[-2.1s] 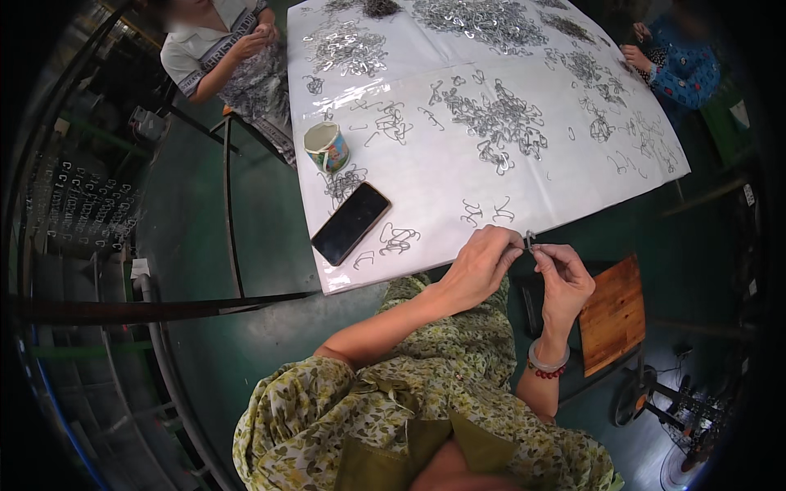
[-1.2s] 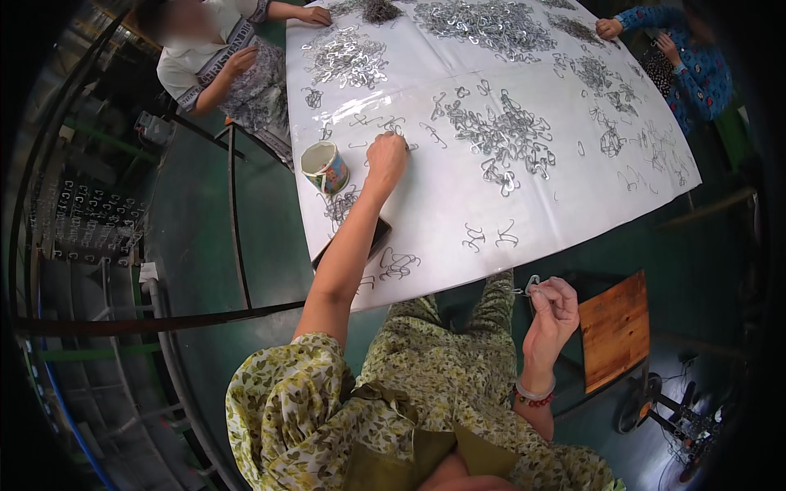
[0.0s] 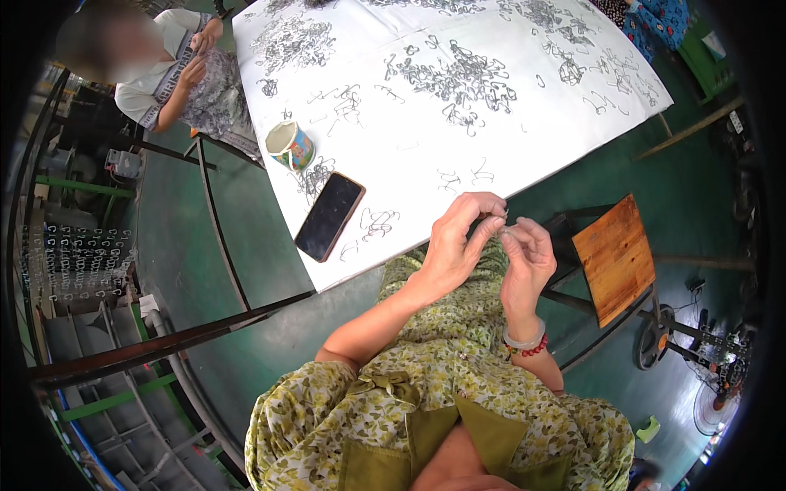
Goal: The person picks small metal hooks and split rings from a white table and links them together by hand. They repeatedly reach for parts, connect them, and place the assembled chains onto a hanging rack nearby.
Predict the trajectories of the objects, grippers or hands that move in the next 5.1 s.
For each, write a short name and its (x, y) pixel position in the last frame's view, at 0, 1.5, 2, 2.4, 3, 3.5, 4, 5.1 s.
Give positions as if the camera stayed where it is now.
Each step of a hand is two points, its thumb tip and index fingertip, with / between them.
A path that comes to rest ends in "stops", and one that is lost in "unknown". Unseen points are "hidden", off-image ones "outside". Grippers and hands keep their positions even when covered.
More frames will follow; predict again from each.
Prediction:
chain of linked metal hooks: (505, 225) (514, 216) (504, 222) (499, 216) (492, 208) (480, 223) (508, 211) (520, 239)
thin wire hook: hidden (404, 147) (410, 146) (496, 213) hidden hidden hidden hidden
flat silver hook: hidden hidden hidden hidden hidden (490, 117) (514, 192) (531, 231)
left hand: (498, 221)/(497, 212) (494, 224)/(492, 204) (408, 154)/(406, 150) (492, 214)/(489, 207) (483, 215)/(483, 209) (479, 224)/(478, 219) (502, 224)/(498, 215) (343, 130)/(340, 126)
right hand: (503, 237)/(515, 221) (524, 221)/(548, 190) (518, 226)/(537, 198) (503, 226)/(521, 200) (509, 157)/(506, 147) (492, 125)/(496, 121) (517, 201)/(520, 196) (530, 241)/(535, 239)

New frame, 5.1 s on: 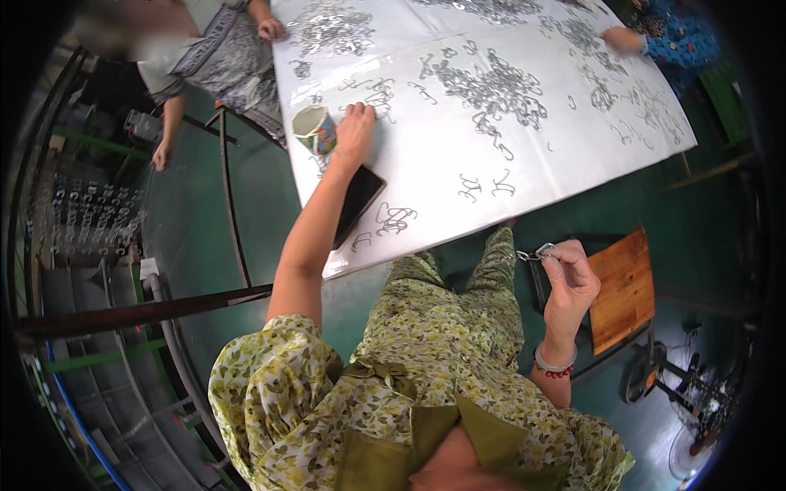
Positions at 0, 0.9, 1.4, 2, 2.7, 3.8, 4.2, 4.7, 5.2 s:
chain of linked metal hooks: (533, 255) (528, 259) (514, 248) (516, 244) (505, 236) (505, 235) (519, 231) (524, 221) (518, 222)
flat silver hook: (545, 249) (540, 250) (533, 238) hidden hidden hidden hidden hidden hidden
thin wire hook: (361, 106) (425, 112) (415, 126) (521, 235) hidden hidden hidden hidden hidden
flat silver hook: hidden hidden (509, 155) (509, 155) (515, 153) (522, 221) (537, 219) (534, 224) hidden
thin wire hook: hidden hidden hidden hidden hidden (348, 104) (402, 116) (529, 213) hidden
left hand: (370, 121)/(368, 117) (427, 116)/(412, 123) (411, 130)/(412, 129) (512, 237)/(514, 227) (502, 241)/(504, 234) (362, 114)/(363, 114) (397, 122)/(398, 121) (520, 216)/(521, 211) (510, 226)/(509, 222)
right hand: (542, 258)/(547, 257) (536, 262)/(541, 262) (531, 250)/(534, 250) (513, 251)/(515, 251) (513, 158)/(516, 156) (524, 235)/(528, 234) (535, 230)/(538, 229) (523, 233)/(527, 233) (519, 167)/(520, 163)

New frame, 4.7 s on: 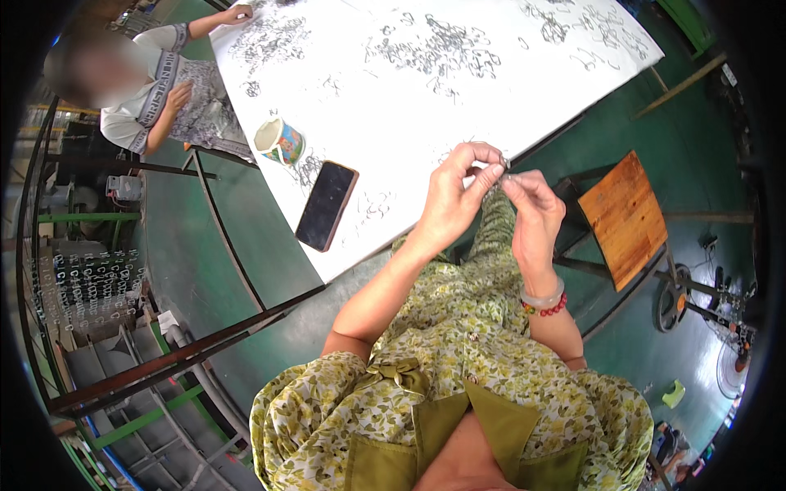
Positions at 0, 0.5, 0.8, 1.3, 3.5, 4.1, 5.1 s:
chain of linked metal hooks: (501, 173) (495, 187) (478, 198) (476, 196) (542, 186) (639, 412) outside
flat silver hook: hidden (456, 101) (460, 103) (486, 146) hidden hidden hidden
left hand: (496, 169)/(495, 163) (487, 181)/(485, 178) (476, 193)/(473, 187) (481, 187)/(476, 178) (673, 239)/(689, 223) (558, 178)/(561, 178) (526, 160)/(532, 157)
right hand: (504, 185)/(508, 184) (486, 122)/(486, 117) (459, 109)/(465, 107) (493, 152)/(494, 136) (664, 257)/(678, 257) unknown

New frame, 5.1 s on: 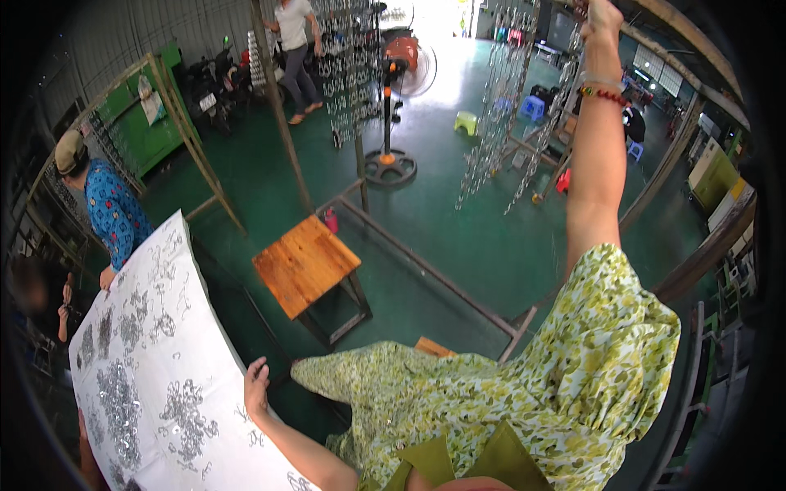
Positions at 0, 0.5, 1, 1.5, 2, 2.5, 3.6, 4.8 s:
chain of linked metal hooks: (549, 129) (527, 156) hidden hidden hidden hidden hidden hidden
thin wire hook: hidden hidden hidden outside (247, 455) (256, 448) (243, 444) (259, 423)
flat silver hook: hidden hidden hidden hidden (217, 424) (212, 428) (231, 421) (245, 418)
left hand: (265, 367)/(264, 359) (265, 372)/(263, 365) (254, 463)/(252, 464) outside (248, 456)/(249, 454) (261, 452)/(259, 450) (249, 450)/(246, 448) (267, 426)/(261, 428)
right hand: outside outside (281, 157)/(270, 146) (241, 223)/(230, 225) (220, 419)/(220, 422) (214, 420)/(206, 420) (233, 420)/(227, 421) (241, 411)/(210, 414)

